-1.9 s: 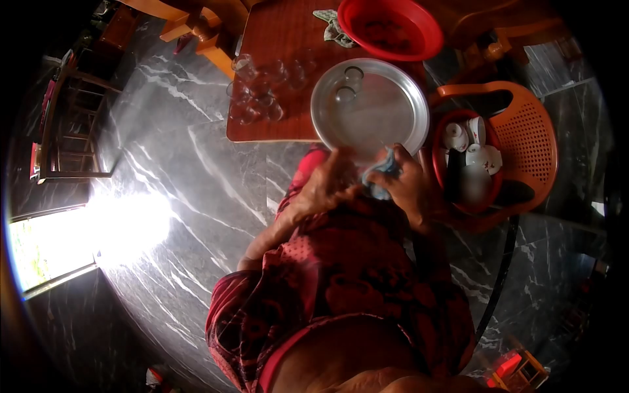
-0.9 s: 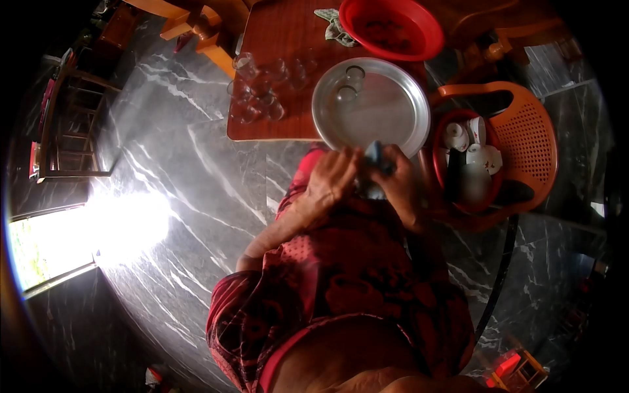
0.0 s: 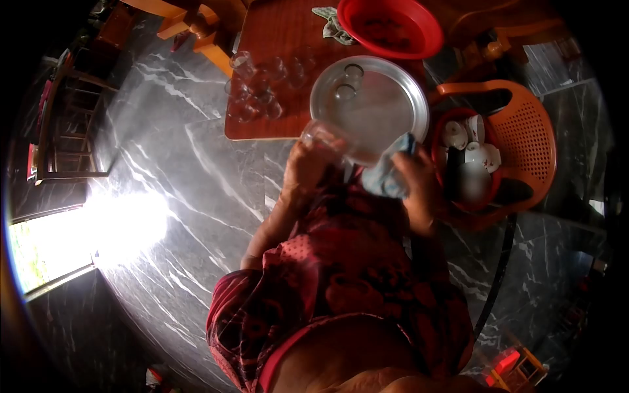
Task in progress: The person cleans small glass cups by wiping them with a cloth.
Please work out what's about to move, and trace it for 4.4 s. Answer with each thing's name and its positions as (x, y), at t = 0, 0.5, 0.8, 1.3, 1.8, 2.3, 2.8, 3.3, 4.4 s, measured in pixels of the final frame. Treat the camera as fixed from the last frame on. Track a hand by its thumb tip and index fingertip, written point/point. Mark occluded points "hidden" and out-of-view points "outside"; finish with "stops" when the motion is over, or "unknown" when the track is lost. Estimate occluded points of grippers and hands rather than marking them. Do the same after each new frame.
small clear glass cup: (323, 140) (335, 150) (342, 158) (348, 167) (353, 165) (365, 163) (359, 169) (369, 164) (368, 164)
light blue cloth: (386, 171) (339, 164) (347, 166) (361, 154) (357, 170) (384, 148) (380, 171) (391, 161) (392, 154)
left hand: (303, 144)/(322, 128) (318, 140)/(342, 141) (327, 144)/(350, 143) (342, 149)/(352, 151) (342, 151)/(349, 147) (348, 155)/(363, 156) (362, 182)/(354, 151) (367, 177)/(352, 141) (376, 179)/(359, 143)
right hand: (396, 154)/(396, 146) (344, 167)/(349, 152) (344, 172)/(358, 123) (359, 146)/(353, 138) (347, 185)/(349, 142) (386, 134)/(374, 124) (374, 164)/(375, 141) (397, 142)/(384, 139) (393, 146)/(388, 137)

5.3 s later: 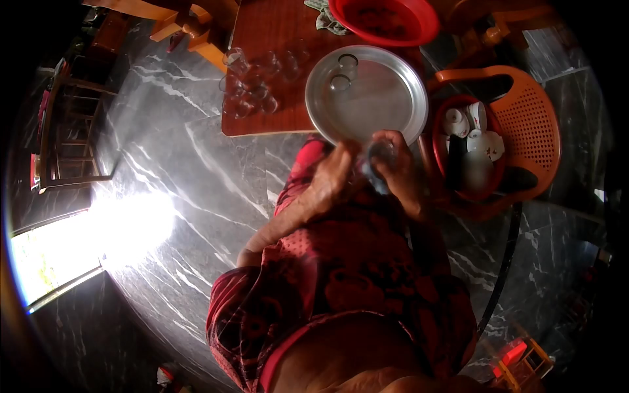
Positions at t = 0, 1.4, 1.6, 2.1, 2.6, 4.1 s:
small clear glass cup: (364, 162) (359, 162) (362, 165) (360, 161) (362, 165) (338, 148)
light blue cloth: (374, 169) (374, 179) (376, 178) (380, 173) (379, 186) (387, 162)
left hand: (364, 174)/(360, 145) (339, 142)/(358, 148) (337, 145)/(359, 155) (334, 147)/(355, 151) (336, 148)/(353, 150) (323, 138)/(347, 135)
right hand: (366, 162)/(377, 136) (377, 171)/(372, 142) (375, 180)/(370, 147) (384, 147)/(372, 141) (377, 184)/(373, 145) (378, 151)/(394, 120)

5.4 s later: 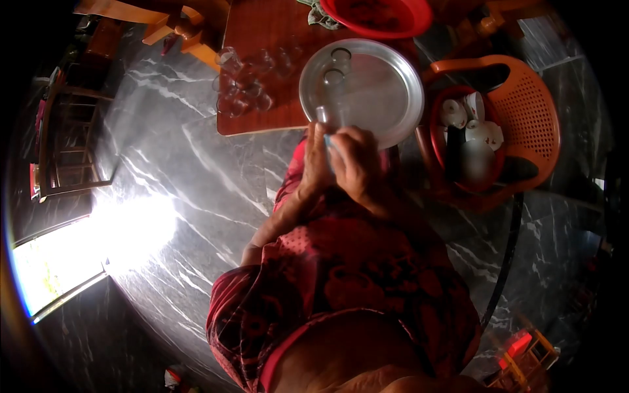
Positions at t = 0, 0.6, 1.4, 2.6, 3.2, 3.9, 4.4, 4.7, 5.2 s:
small clear glass cup: (328, 126) (342, 145) (323, 129) (323, 129) (330, 143) (324, 128) (333, 141) (325, 128) (327, 126)
light blue cloth: (329, 145) (360, 123) (336, 140) (338, 140) (362, 116) (336, 145) (352, 123) (333, 150) (339, 147)
left hand: (321, 128)/(331, 123) (333, 134)/(349, 134) (325, 130)/(330, 125) (306, 123)/(323, 126) (314, 133)/(339, 133) (305, 125)/(327, 123) (321, 134)/(343, 136) (309, 126)/(327, 126) (318, 126)/(328, 123)
right hand: (331, 147)/(336, 135) (363, 101)/(366, 102) (331, 141)/(345, 130) (337, 139)/(347, 127) (366, 106)/(369, 108) (334, 141)/(347, 132) (356, 115)/(361, 117) (332, 147)/(346, 138) (340, 139)/(350, 131)

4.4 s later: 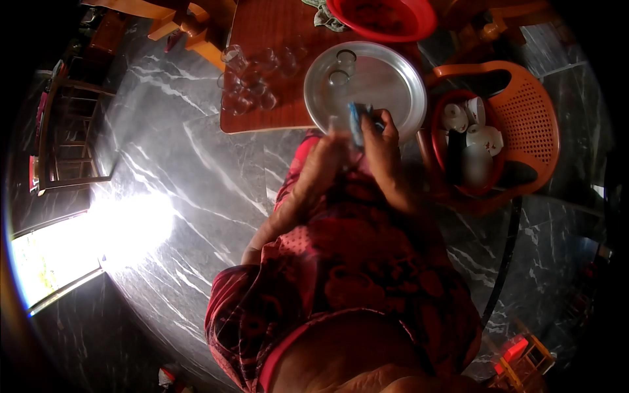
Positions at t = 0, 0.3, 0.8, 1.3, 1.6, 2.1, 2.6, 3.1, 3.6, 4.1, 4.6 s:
small clear glass cup: (337, 140) (330, 127) (332, 126) (338, 140) (333, 134) (328, 125) (336, 140) (330, 129) (331, 132) (338, 145) (330, 132)
light blue cloth: (357, 123) (338, 149) (344, 146) (354, 122) (350, 127) (330, 149) (354, 125) (340, 148) (341, 139) (362, 126) (334, 157)
left hand: (326, 133)/(347, 136) (315, 124)/(332, 125) (323, 125)/(333, 122) (330, 134)/(347, 132) (326, 130)/(345, 128) (317, 125)/(331, 125) (329, 135)/(344, 134) (317, 121)/(342, 125) (314, 122)/(333, 122) (321, 124)/(349, 137) (312, 121)/(331, 127)
right hand: (361, 115)/(366, 117) (337, 146)/(351, 137) (345, 138)/(355, 131) (356, 115)/(366, 111) (356, 128)/(362, 114) (330, 151)/(340, 142) (354, 116)/(362, 114) (345, 145)/(346, 134) (344, 135)/(349, 128) (363, 116)/(366, 115) (338, 155)/(340, 147)

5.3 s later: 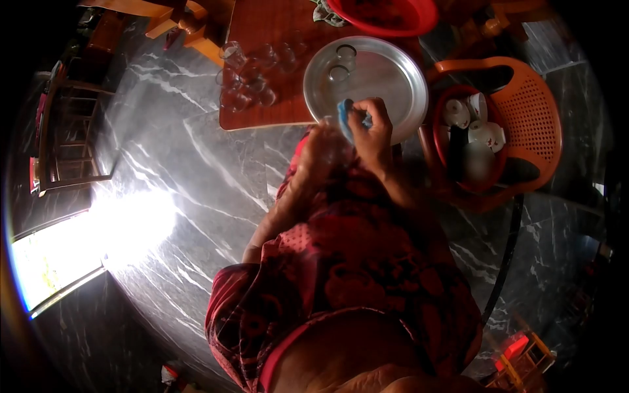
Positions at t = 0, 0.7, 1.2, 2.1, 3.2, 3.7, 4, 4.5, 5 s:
small clear glass cup: (333, 140) (326, 126) (330, 139) (326, 126) (341, 135) (332, 120) (343, 132) (337, 131) (344, 138)
light blue cloth: (347, 118) (331, 156) (340, 127) (333, 160) (362, 127) (337, 138) (360, 115) (348, 162) (363, 126)
left hand: (311, 126)/(336, 125) (308, 116)/(326, 117) (303, 127)/(317, 121) (306, 117)/(324, 119) (329, 117)/(352, 120) (321, 109)/(335, 113) (335, 118)/(348, 123) (321, 120)/(342, 122) (337, 124)/(351, 130)
right hand: (351, 114)/(356, 109) (334, 155)/(337, 140) (346, 119)/(351, 115) (332, 161)/(340, 146) (362, 122)/(365, 117) (337, 145)/(345, 135) (358, 113)/(368, 107) (346, 165)/(356, 158) (362, 125)/(372, 120)

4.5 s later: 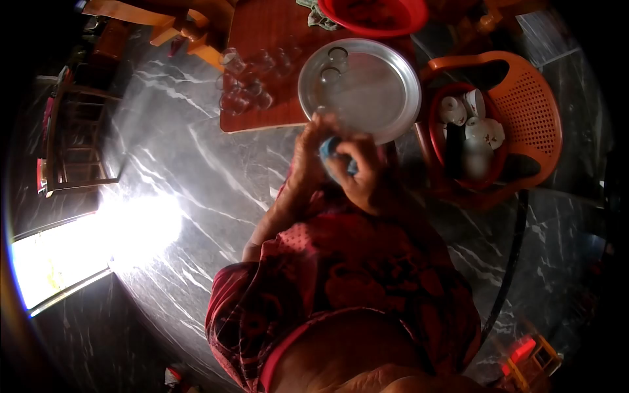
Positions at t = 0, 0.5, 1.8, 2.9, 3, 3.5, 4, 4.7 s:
small clear glass cup: (325, 128) (332, 134) (339, 127) (326, 120) (329, 120) (321, 117) (322, 114) (334, 117)
light blue cloth: (332, 155) (346, 121) (354, 99) (337, 92) (340, 90) (332, 121) (330, 113) (354, 103)
left hand: (308, 117)/(330, 119) (324, 120)/(338, 126) (325, 107)/(347, 113) (318, 107)/(330, 112) (318, 105)/(337, 113) (305, 101)/(331, 106) (317, 100)/(328, 102) (322, 102)/(342, 104)
right hand: (331, 158)/(339, 150) (345, 119)/(355, 113) (356, 90)/(360, 89) (340, 92)/(348, 89) (341, 89)/(349, 87) (333, 120)/(342, 114) (333, 114)/(340, 108) (356, 93)/(361, 94)

